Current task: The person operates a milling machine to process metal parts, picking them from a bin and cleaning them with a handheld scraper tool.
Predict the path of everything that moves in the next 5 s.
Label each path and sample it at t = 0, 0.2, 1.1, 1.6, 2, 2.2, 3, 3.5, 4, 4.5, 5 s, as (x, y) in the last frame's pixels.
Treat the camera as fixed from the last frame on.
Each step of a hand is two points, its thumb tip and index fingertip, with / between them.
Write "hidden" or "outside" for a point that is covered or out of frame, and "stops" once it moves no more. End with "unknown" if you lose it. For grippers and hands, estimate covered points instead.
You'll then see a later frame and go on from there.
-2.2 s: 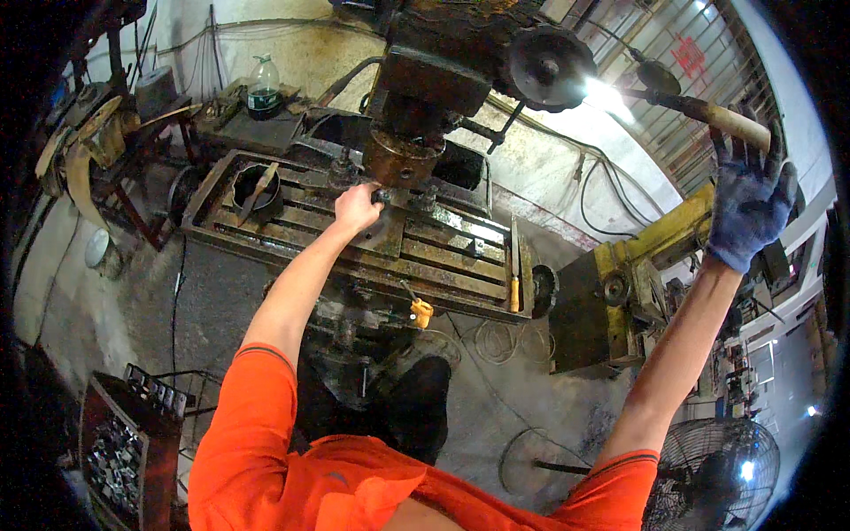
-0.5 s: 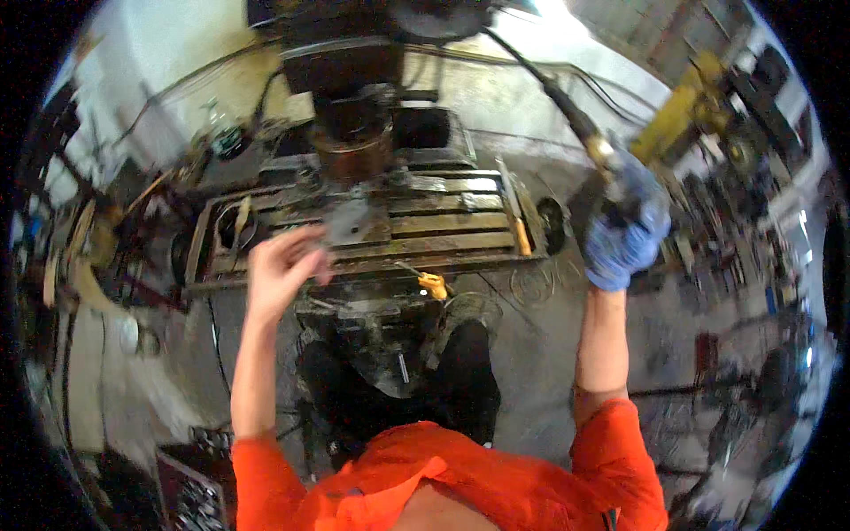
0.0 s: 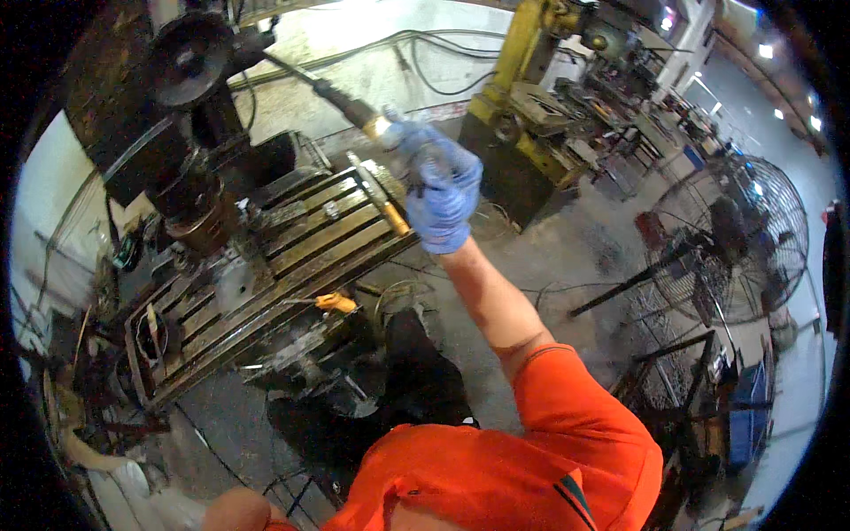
machine feed lever with long handle: (356, 112) (378, 108) (341, 110) hidden hidden hidden outside stops
yellow air gun with metal nozzle: (336, 303) (336, 303) (336, 303) (336, 303) (336, 303) (336, 303) (336, 303) (341, 290) (273, 280) (264, 291) (310, 362)
small square metal part: hidden hidden hidden hidden hidden hidden hidden hidden outside (176, 460) (244, 353)
right hand: (431, 156)/(408, 176) (435, 160)/(409, 176) (462, 117)/(451, 88) (469, 19)/(487, 14) unknown

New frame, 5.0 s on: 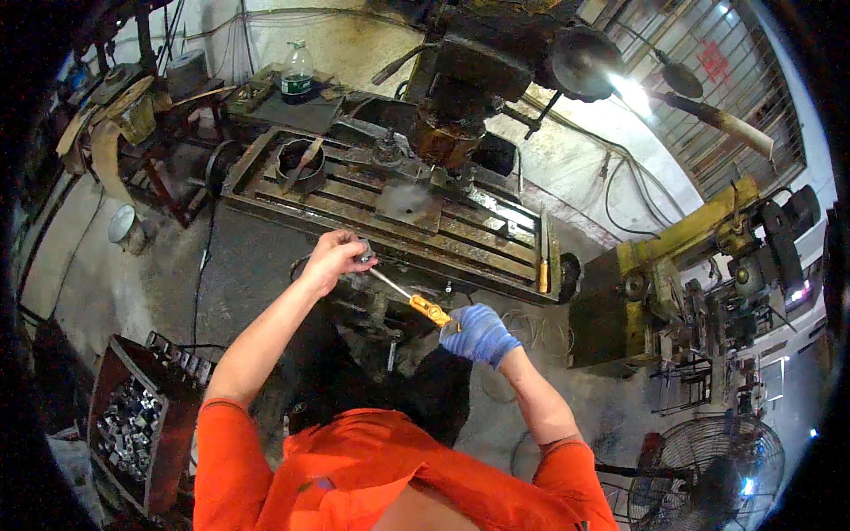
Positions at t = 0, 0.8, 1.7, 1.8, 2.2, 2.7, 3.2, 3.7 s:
machine feed lever with long handle: (707, 114) (707, 114) (720, 115) (712, 121) (651, 180) (652, 184) (643, 185) (650, 182)
yellow air gun with metal nozzle: (426, 308) (450, 281) (456, 286) stops
small square metal part: (364, 251) (411, 194) (425, 174) (420, 174) (417, 176) (416, 175) (367, 179) hidden
left hand: (364, 245)/(360, 247) (407, 202)/(409, 193) (420, 185)/(413, 171) (422, 184)/(415, 171) (417, 184)/(405, 175) (418, 184)/(404, 175) (374, 174)/(368, 170) (292, 178)/(289, 164)
right hand: (443, 330)/(456, 332) (456, 289)/(461, 288) (753, 145)/(758, 136) (760, 159)/(759, 146) (697, 248)/(682, 236) (691, 249)/(672, 240) (692, 259)/(663, 241) (698, 253)/(674, 229)

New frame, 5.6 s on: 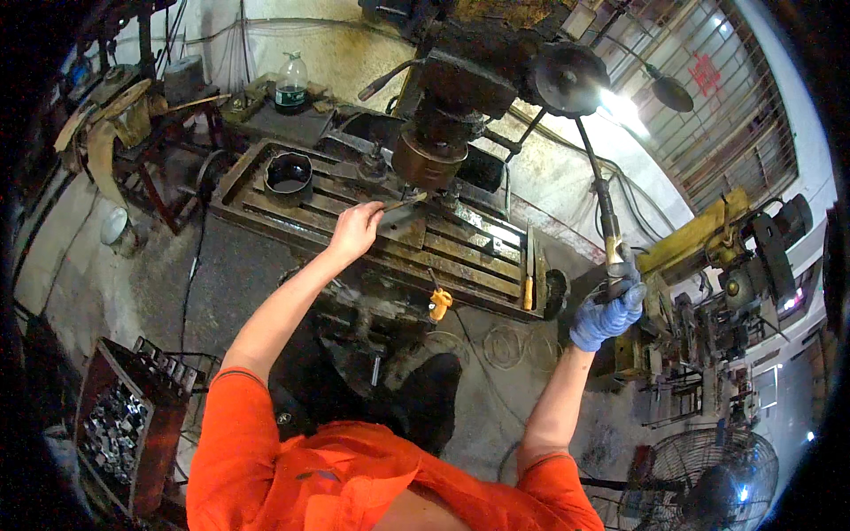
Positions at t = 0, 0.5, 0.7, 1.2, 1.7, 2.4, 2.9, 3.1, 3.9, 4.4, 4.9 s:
machine feed lever with long handle: (608, 220) (623, 208) (633, 204) (682, 176) (694, 133) stops
yellow air gun with metal nozzle: (440, 303) (440, 303) (440, 303) (440, 303) (440, 303) (442, 302) (454, 279) (428, 237) (380, 341) (355, 349) (369, 349)
wooden-handled brush: (401, 203) (397, 203) (399, 201) (397, 194) (327, 177) (291, 176) stops
small square metal part: hidden hidden hidden hidden hidden hidden (234, 271) (246, 269) (333, 295) (239, 320) (132, 397)
left hand: (380, 212)/(381, 206) (372, 213)/(373, 206) (374, 211)/(374, 208) (381, 200)/(378, 196) (308, 191)/(307, 182) (257, 199)/(256, 194) (235, 277)/(237, 269) (250, 276)/(249, 267) (334, 298)/(342, 292) (239, 318)/(244, 320) (136, 413)/(136, 405)
right hand: (644, 289)/(611, 275) (661, 275)/(644, 251) (674, 267)/(661, 249) (723, 210)/(724, 197) (668, 239)/(667, 230) (432, 314)/(430, 317) (459, 301)/(476, 291) (429, 254)/(448, 258) (388, 358)/(410, 356) (365, 365)/(382, 361) (373, 369)/(385, 361)

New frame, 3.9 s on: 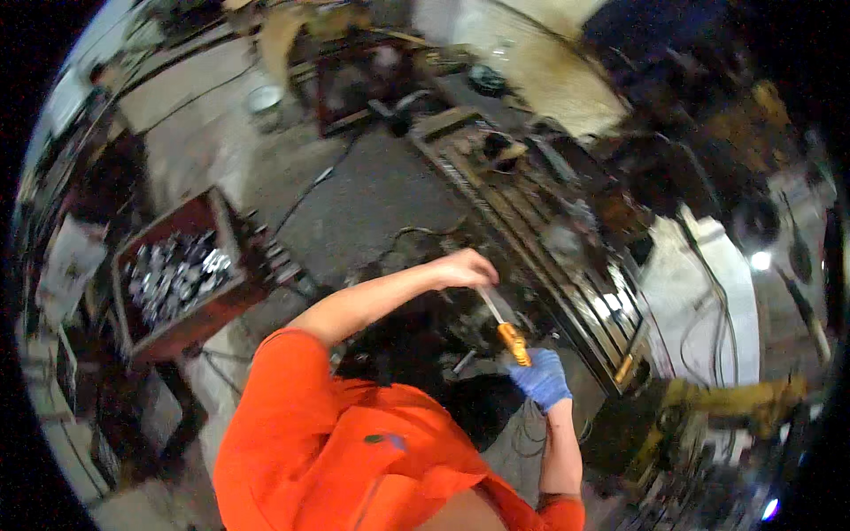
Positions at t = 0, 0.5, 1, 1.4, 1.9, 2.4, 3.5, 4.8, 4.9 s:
machine feed lever with long handle: (801, 303) (801, 303) (801, 303) (801, 303) (801, 303) (801, 303) (801, 303) (757, 335) (749, 335)
yellow air gun with metal nozzle: (513, 341) (490, 337) (500, 343) (504, 350) (458, 319) (533, 340) (557, 334) stops
small square metal part: (483, 277) (395, 251) (211, 252) hidden hidden hidden hidden hidden hidden
small square metal part: hidden hidden hidden hidden (318, 184) (489, 226) (573, 230) (577, 222) (578, 224)
left hand: (484, 281)/(491, 280) (398, 251)/(398, 254) (205, 268)/(211, 261) (205, 260)/(204, 251) (308, 170)/(315, 167) (508, 237)/(491, 235) (568, 237)/(573, 227) (575, 230)/(568, 218) (577, 231)/(569, 220)
right hand: (506, 359)/(519, 366) (485, 353)/(498, 357) (489, 360)/(500, 359) (492, 366)/(503, 363) (451, 339)/(467, 330) (530, 351)/(541, 354) (568, 368)/(573, 366) (765, 415)/(755, 394) (754, 416)/(742, 398)

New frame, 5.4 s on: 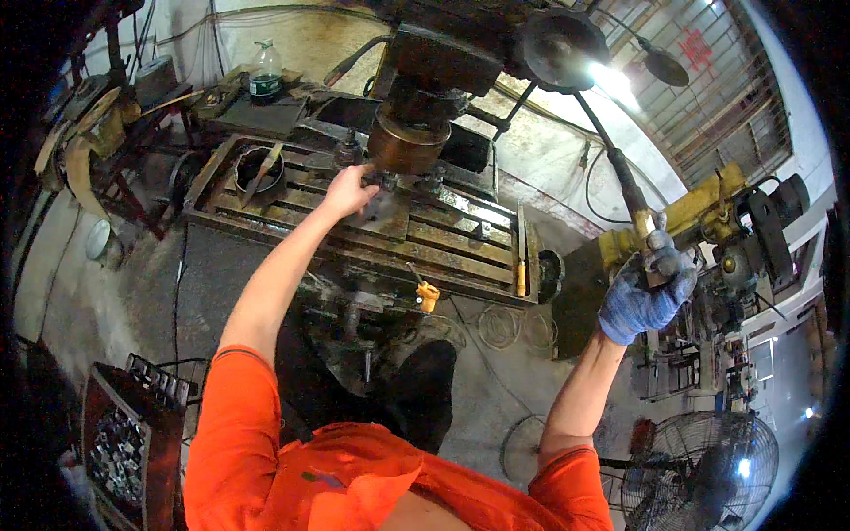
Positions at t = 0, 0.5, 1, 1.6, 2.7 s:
machine feed lever with long handle: (631, 191) (619, 198) (591, 187) (611, 182) (694, 138)
small square metal part: (372, 179) (299, 227) hidden hidden hidden
left hand: (376, 190)/(374, 177) (307, 230)/(312, 213) (301, 215)/(301, 205) (242, 232)/(242, 213) (105, 412)/(100, 410)
right hand: (693, 279)/(665, 263) (667, 282)/(642, 267) (601, 250)/(588, 248) (629, 246)/(618, 228) (760, 166)/(759, 150)

